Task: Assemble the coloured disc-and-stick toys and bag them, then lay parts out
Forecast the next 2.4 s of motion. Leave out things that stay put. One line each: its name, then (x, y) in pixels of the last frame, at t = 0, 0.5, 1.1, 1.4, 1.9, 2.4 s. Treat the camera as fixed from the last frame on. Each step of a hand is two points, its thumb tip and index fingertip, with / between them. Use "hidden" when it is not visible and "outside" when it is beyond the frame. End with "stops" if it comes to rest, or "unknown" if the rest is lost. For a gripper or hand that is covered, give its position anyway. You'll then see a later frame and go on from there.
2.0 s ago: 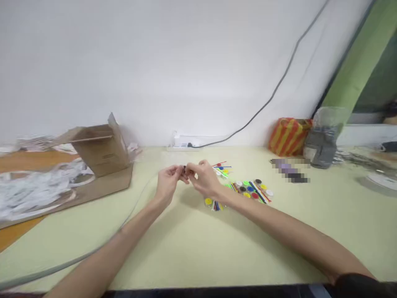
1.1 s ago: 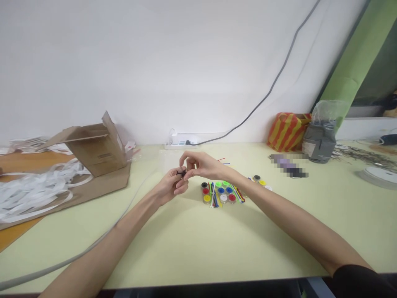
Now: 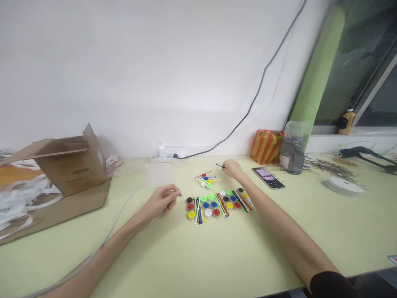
black disc-and-stick toy: (223, 167) (217, 172) (215, 174) stops
left hand: (182, 190)/(180, 198) (179, 189)/(176, 195) (176, 189)/(169, 197) (172, 194)/(164, 198) (160, 194)/(169, 189) (163, 196)/(166, 185)
right hand: (224, 169)/(223, 170) (219, 173)/(218, 173) (222, 164)/(217, 163) (237, 173)/(230, 171) (245, 174)/(237, 169) (243, 178)/(234, 170)

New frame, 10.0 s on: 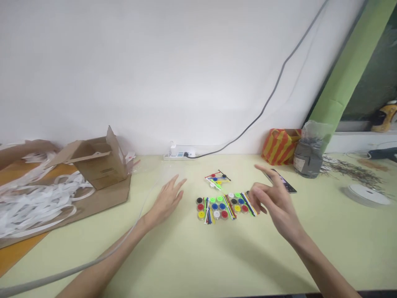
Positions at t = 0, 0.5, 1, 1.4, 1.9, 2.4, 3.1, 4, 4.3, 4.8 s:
clear plastic bag: (171, 172) (171, 172) (170, 173) (197, 181) (213, 189) (214, 188) (205, 192) (211, 207) (208, 209) (193, 187)
left hand: (182, 191)/(187, 181) (183, 188)/(179, 180) (181, 188)/(178, 178) (190, 193)/(205, 183) (191, 197)/(210, 191) (195, 201)/(208, 194) (190, 191)/(192, 192) (198, 206)/(216, 203) (196, 205)/(213, 191) (186, 192)/(188, 171)
right hand: (258, 188)/(256, 168) (230, 178)/(223, 170) (234, 183)/(227, 185) (224, 198)/(211, 195) (224, 187)/(218, 175) (223, 185)/(219, 177) (221, 193)/(212, 185) (203, 217)/(198, 208) (202, 223)/(193, 214) (226, 185)/(222, 185)

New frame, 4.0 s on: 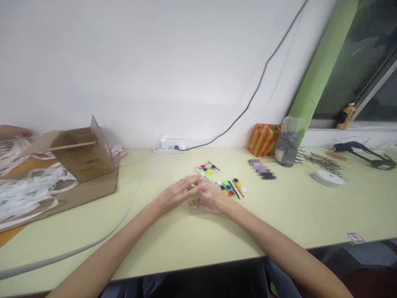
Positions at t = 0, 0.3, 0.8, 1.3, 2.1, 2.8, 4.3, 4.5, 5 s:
clear plastic bag: (200, 189) (197, 192) (183, 174) (182, 179) (183, 177) (187, 179) (186, 181) (185, 178) (177, 174)
green disc-and-stick toy: (208, 175) (208, 175) (208, 175) (208, 175) (211, 167) (182, 186) hidden hidden (173, 181)
white disc-and-stick toy: (202, 175) (202, 175) (202, 175) (202, 175) (202, 175) hidden (190, 183) hidden hidden
left hand: (188, 192)/(204, 187) (186, 192)/(202, 177) (176, 181)/(178, 161) (174, 182)/(175, 165) (174, 181)/(176, 164) (182, 185)/(184, 166) (186, 187)/(187, 168) (179, 186)/(182, 166) (175, 184)/(175, 163)
right hand: (193, 201)/(188, 194) (192, 207)/(183, 199) (214, 173)/(211, 173) (211, 177)/(213, 180) (217, 169)/(215, 171) (202, 181)/(194, 181) (192, 182)/(191, 183) (202, 176)/(197, 176) (213, 170)/(212, 173)

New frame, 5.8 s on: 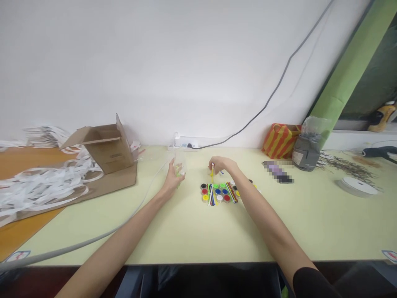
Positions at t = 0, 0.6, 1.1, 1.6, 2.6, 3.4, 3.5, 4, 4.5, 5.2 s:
clear plastic bag: (179, 166) (177, 162) (179, 163) (188, 171) (197, 180) (200, 185) (199, 184) (195, 173) (197, 176) (198, 180)
green disc-and-stick toy: (179, 172) (180, 169) (181, 170) (186, 176) (192, 183) (194, 187) (194, 186) (190, 177) (191, 181) (192, 184)
white disc-and-stick toy: hidden (186, 168) (187, 170) (192, 176) (198, 183) (200, 188) (200, 188) (196, 178) (198, 182) (198, 184)
yellow disc-and-stick toy: (213, 173) (205, 174) (202, 170) (208, 143) (205, 156) (199, 169) (196, 176) (189, 174) (192, 176) (193, 178)
blue disc-and-stick toy: (218, 169) (218, 169) (218, 169) (218, 169) (218, 169) (218, 169) (218, 169) (218, 168) (216, 142) (207, 158)
left hand: (185, 177)/(176, 158) (188, 171)/(183, 161) (191, 173)/(188, 165) (198, 179)/(195, 168) (204, 188)/(204, 169) (204, 196)/(206, 168) (204, 194)/(206, 168) (201, 181)/(199, 169) (204, 185)/(203, 170) (205, 189)/(204, 169)
right hand: (217, 174)/(211, 171) (208, 174)/(206, 172) (204, 170)/(204, 166) (209, 145)/(210, 142) (211, 149)/(204, 154) (200, 156)/(199, 160) (201, 150)/(196, 152) (220, 175)/(222, 173) (224, 139)/(222, 143) (212, 148)/(210, 152)

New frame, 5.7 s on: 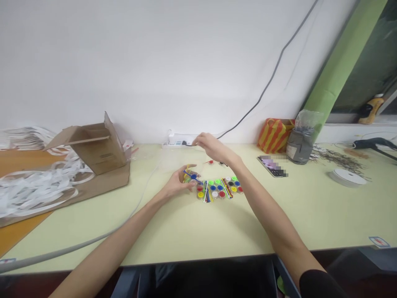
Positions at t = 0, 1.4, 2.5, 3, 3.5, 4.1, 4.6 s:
black disc-and-stick toy: (221, 163) (200, 149) (196, 167) (192, 165) (197, 173) (192, 168) (188, 167)
clear plastic bag: (192, 177) (193, 181) (191, 174) (187, 170) (190, 173) (186, 170) (185, 162)
blue disc-and-stick toy: (194, 176) (193, 180) (193, 172) (189, 170) (191, 176) (188, 172) (185, 173)
red disc-and-stick toy: (210, 162) (210, 162) (210, 162) (212, 162) (211, 138) (185, 169) (181, 167)
left hand: (198, 184)/(197, 166) (198, 186)/(196, 169) (198, 182)/(195, 167) (195, 177)/(190, 165) (198, 180)/(195, 168) (195, 174)/(190, 162) (184, 165)/(182, 164)
right hand: (200, 144)/(192, 147) (197, 144)/(201, 146) (196, 152)/(198, 153) (219, 163)/(216, 164) (220, 132)/(215, 136) (185, 151)/(185, 156) (192, 152)/(193, 155)

